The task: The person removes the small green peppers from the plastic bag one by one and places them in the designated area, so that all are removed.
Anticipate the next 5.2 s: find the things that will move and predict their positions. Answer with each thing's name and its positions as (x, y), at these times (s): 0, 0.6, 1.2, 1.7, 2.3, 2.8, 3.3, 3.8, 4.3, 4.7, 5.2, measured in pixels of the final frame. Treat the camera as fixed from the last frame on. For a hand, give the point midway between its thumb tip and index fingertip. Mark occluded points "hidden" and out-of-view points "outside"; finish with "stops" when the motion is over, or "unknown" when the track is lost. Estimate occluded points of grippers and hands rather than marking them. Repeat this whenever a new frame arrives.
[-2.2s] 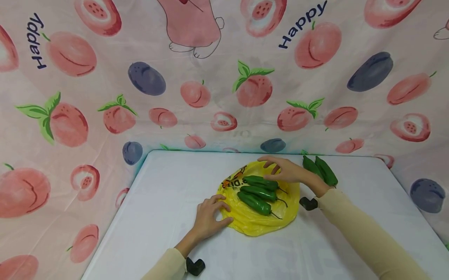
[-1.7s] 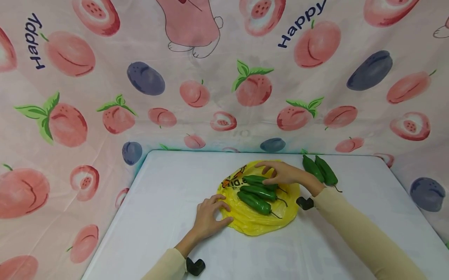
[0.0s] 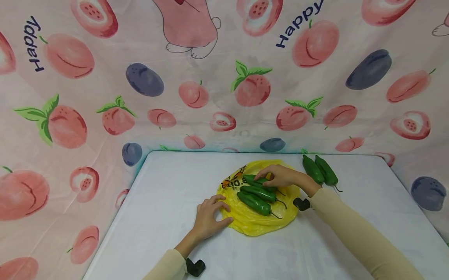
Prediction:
green pepper: (259, 183) (259, 183) (263, 182) (265, 180) (267, 177) (268, 174) (275, 171) (291, 168) (308, 167) (321, 166) (338, 166)
right hand: (260, 183) (260, 183) (263, 183) (265, 181) (268, 178) (268, 174) (276, 171) (291, 169) (308, 166) (321, 165) (338, 166)

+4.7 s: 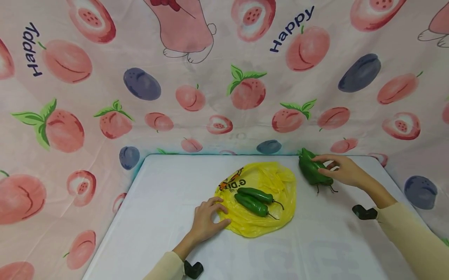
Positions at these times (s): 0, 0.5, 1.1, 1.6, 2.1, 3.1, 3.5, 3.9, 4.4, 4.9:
green pepper: (316, 167) (333, 166) (340, 169) (340, 167) (337, 167) (331, 170) stops
right hand: (316, 166) (332, 167) (340, 167) (340, 165) (337, 165) (332, 169) stops

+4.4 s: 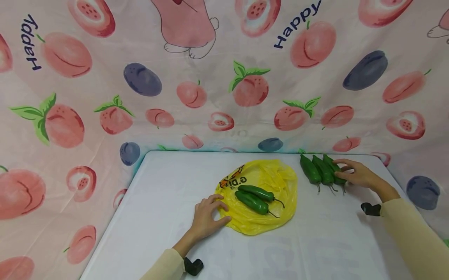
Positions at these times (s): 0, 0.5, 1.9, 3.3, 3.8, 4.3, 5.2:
right hand: (334, 168) (334, 166) (313, 153) (277, 163) (264, 173) (256, 182) (255, 192)

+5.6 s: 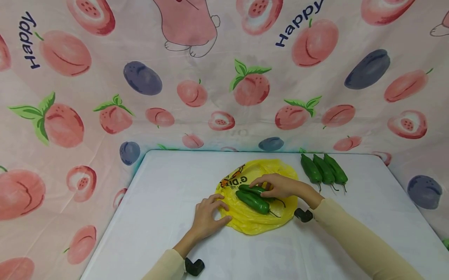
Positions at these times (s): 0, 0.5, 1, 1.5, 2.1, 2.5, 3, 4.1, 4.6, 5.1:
green pepper: (257, 191) (258, 191) (258, 191) (259, 185) (261, 182) (267, 182) (276, 182) (297, 187) (308, 191) (318, 196)
right hand: (257, 191) (257, 191) (258, 191) (258, 184) (260, 180) (266, 181) (276, 181) (297, 186) (308, 190) (317, 193)

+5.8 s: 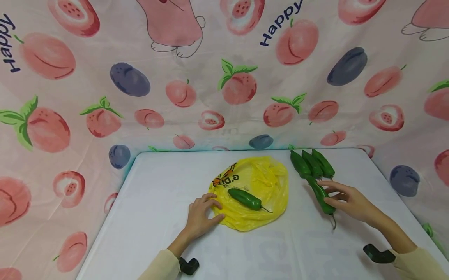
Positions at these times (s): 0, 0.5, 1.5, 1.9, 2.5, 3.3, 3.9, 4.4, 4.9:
right hand: (320, 191) (325, 192) (321, 193) (319, 193) (318, 193) (320, 193) (320, 189) (315, 187) (306, 183)

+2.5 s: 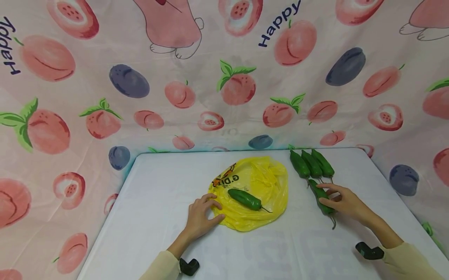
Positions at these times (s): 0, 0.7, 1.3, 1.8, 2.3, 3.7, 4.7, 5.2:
right hand: (317, 193) (320, 193) (320, 189) (315, 187) (305, 183) (269, 179) (248, 187) (244, 193)

